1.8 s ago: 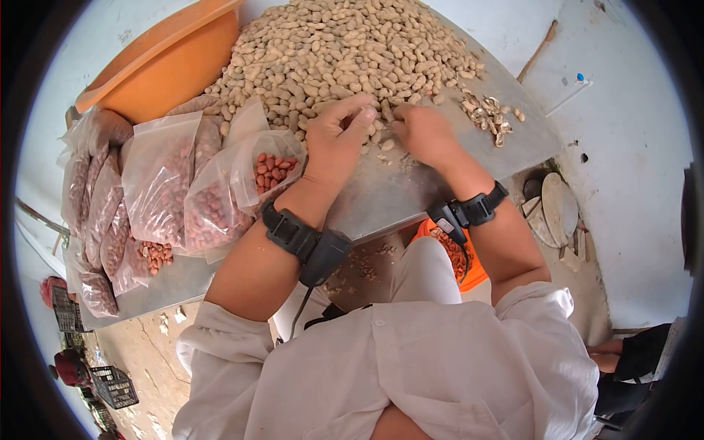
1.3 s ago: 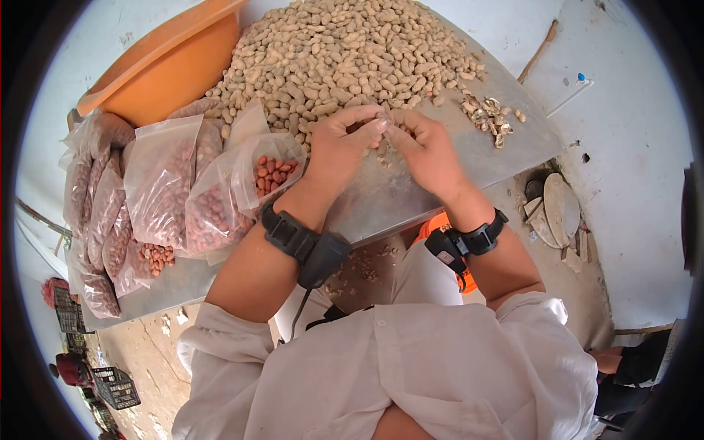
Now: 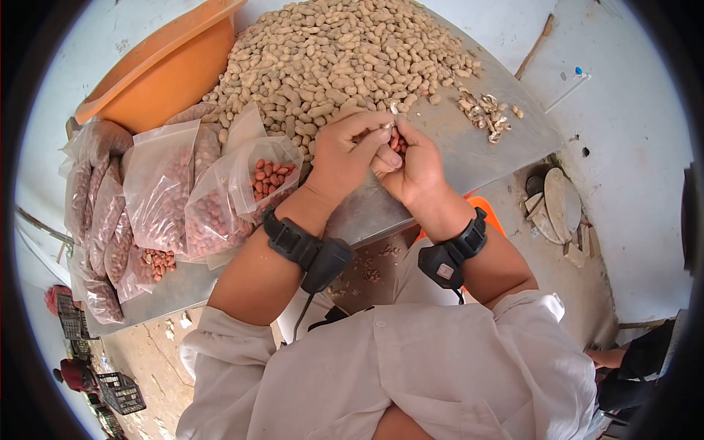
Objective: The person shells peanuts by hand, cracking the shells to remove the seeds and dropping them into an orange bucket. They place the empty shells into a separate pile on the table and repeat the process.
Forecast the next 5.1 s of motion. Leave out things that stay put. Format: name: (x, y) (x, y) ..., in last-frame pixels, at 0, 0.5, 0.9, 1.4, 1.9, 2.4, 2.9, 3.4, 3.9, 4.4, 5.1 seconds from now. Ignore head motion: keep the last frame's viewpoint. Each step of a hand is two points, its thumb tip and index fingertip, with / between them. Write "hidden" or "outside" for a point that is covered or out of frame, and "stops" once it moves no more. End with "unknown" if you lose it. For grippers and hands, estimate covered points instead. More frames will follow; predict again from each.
peanut pod: (394, 111) (453, 101) hidden hidden hidden hidden hidden hidden hidden hidden hidden
peanut pod: hidden (379, 147) (379, 147) (377, 142) (383, 122) (384, 127) (389, 129) (393, 124) (392, 123) (385, 119) (402, 131)
left hand: (383, 133)/(388, 119) (374, 123)/(372, 108) (361, 112)/(361, 102) (362, 114)/(362, 102) (383, 129)/(389, 124) (384, 136)/(387, 135) (383, 129)/(390, 128) (382, 127)/(389, 117) (384, 128)/(391, 115) (373, 125)/(382, 110) (386, 137)/(396, 121)
right hand: (399, 118)/(390, 124) (458, 107)/(453, 116) (398, 142)/(389, 131) (384, 148)/(385, 138) (393, 120)/(384, 116) (392, 120)/(373, 122) (400, 115)/(384, 124) (408, 113)/(400, 127) (408, 115)/(396, 131) (414, 115)/(406, 134) (412, 119)/(401, 136)

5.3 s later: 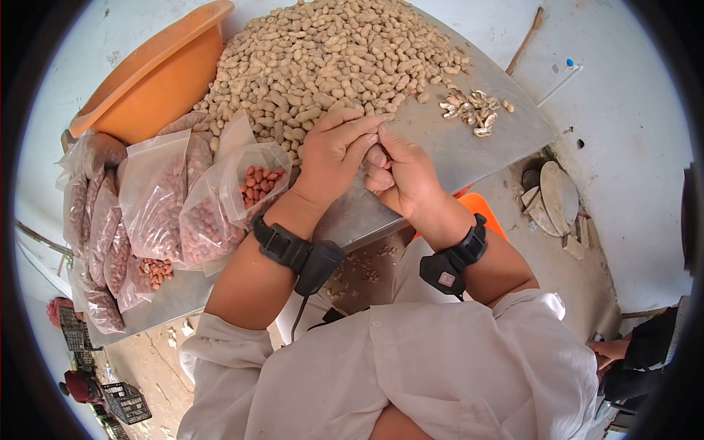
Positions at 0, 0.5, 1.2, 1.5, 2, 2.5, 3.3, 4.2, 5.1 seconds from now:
peanut pod: hidden hidden hidden hidden hidden hidden (367, 128) (369, 128) (341, 141)
left hand: (368, 138)/(375, 118) (383, 159)/(387, 130) (366, 172)/(376, 151) (384, 169)/(392, 147) (382, 163)/(380, 154) (371, 146)/(372, 130) (364, 128)/(370, 124) (358, 121)/(368, 117) (333, 117)/(342, 125)
right hand: (387, 124)/(378, 141) (483, 103)/(478, 105) (261, 109)/(248, 131) (341, 52)/(330, 59) (376, 121)/(367, 108) (377, 112)/(370, 104) (369, 137)/(362, 135) (379, 119)/(368, 133) (356, 139)/(344, 121)

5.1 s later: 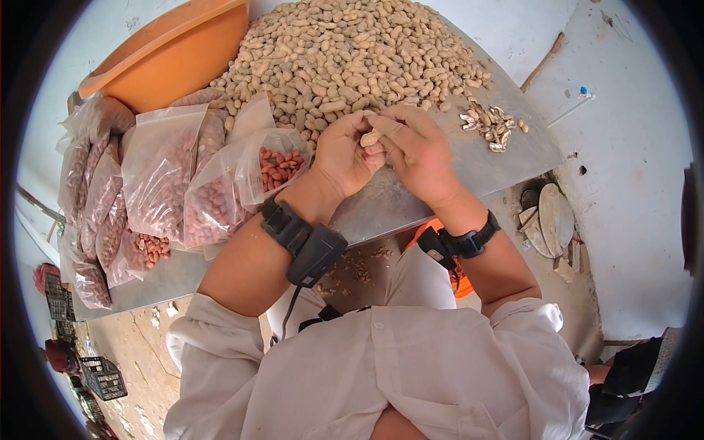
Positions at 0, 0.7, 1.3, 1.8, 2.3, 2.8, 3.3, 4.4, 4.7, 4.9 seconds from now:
peanut pod: hidden hidden (393, 115) (392, 119) (391, 131) (399, 125) (403, 117) hidden hidden hidden
handful of red peanut kernels: (361, 141) (349, 128) hidden hidden hidden hidden (385, 133) hidden hidden hidden
left hand: (362, 112)/(371, 121) (346, 102)/(362, 101) (381, 116)/(391, 108) (392, 120)/(394, 113) (397, 134)/(402, 137) (395, 124)/(406, 134) (379, 117)/(395, 118) stops
right hand: (385, 138)/(378, 118) (385, 156)/(381, 146) (407, 121)/(402, 110) (401, 123)/(396, 114) (394, 132)/(383, 125) (403, 132)/(393, 121) (405, 121)/(399, 110) (483, 115)/(472, 101) (453, 115)/(437, 107) (450, 111)/(439, 103)

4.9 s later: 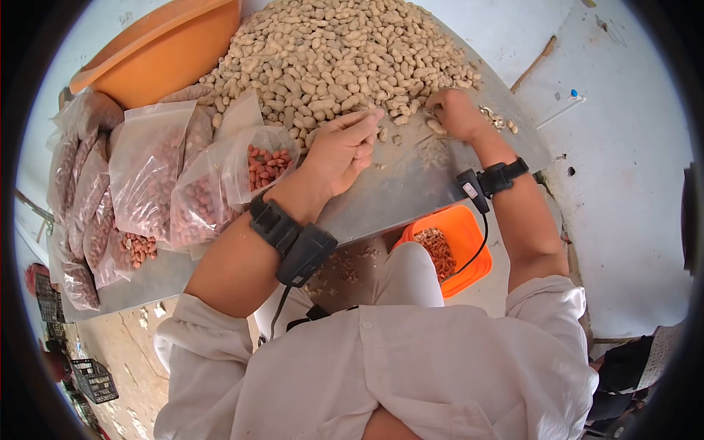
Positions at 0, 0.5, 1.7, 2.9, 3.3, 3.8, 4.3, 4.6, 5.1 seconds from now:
peanut pod: (430, 111) (403, 117) (386, 137) (381, 124) hidden hidden hidden hidden hidden
left hand: (374, 117)/(383, 114) (382, 124)/(388, 112) (390, 139)/(393, 134) (376, 123)/(391, 114) (374, 123)/(389, 120) (371, 119)/(385, 121) (375, 119)/(383, 121) (372, 119)/(384, 120) (379, 121)/(383, 114)
right hand: (440, 111)/(429, 102) (417, 114)/(410, 109) (384, 139)/(377, 126) (385, 130)/(380, 129) (396, 127)/(399, 119) (424, 112)/(417, 103) (428, 109)/(420, 103) (440, 113)/(429, 107) (406, 119)/(400, 105)

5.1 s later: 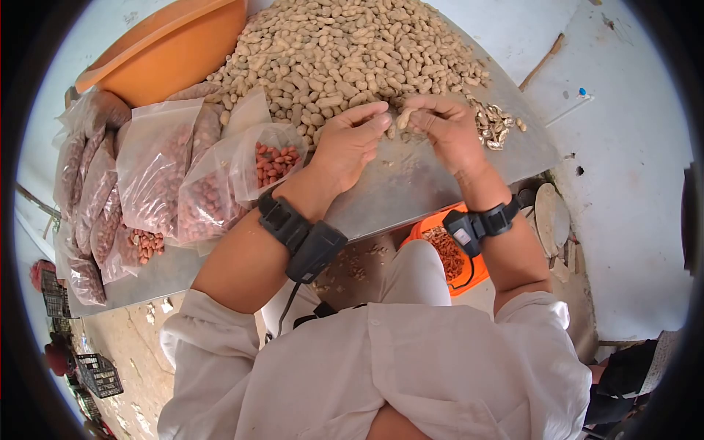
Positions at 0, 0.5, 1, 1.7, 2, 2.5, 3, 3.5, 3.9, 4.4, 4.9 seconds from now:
peanut pod: (404, 118) (400, 121) (396, 132) (394, 122) (394, 124) (396, 125) (390, 117) (402, 119) (384, 131) (459, 103) hidden
left hand: (386, 118)/(390, 111) (403, 134)/(406, 129) (400, 148)/(401, 147) (394, 131)/(400, 125) (403, 131)/(405, 121) (395, 125)/(402, 132) (383, 116)/(392, 123) (379, 114)/(387, 115) (362, 108)/(373, 120) (371, 109)/(386, 115) (371, 108)/(384, 115)
right hand: (413, 117)/(407, 103) (408, 120)/(399, 114) (400, 128)/(401, 131) (400, 124)/(397, 116) (397, 136)/(395, 127) (395, 136)/(388, 119) (390, 126)/(390, 111) (400, 123)/(405, 107) (394, 128)/(384, 118) (463, 107)/(457, 94) (444, 99)/(442, 94)

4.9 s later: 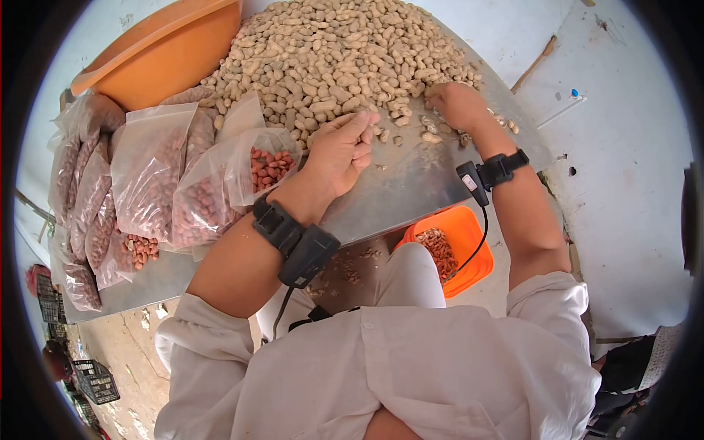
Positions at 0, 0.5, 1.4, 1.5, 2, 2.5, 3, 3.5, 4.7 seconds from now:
right hand: (436, 102)/(434, 98) (431, 102)/(427, 99) (441, 95)/(438, 90) (446, 100)/(444, 94) (453, 105)/(448, 101) (432, 97)/(431, 91) (433, 89)/(431, 85) (389, 115)/(384, 104) (377, 120)/(374, 132)

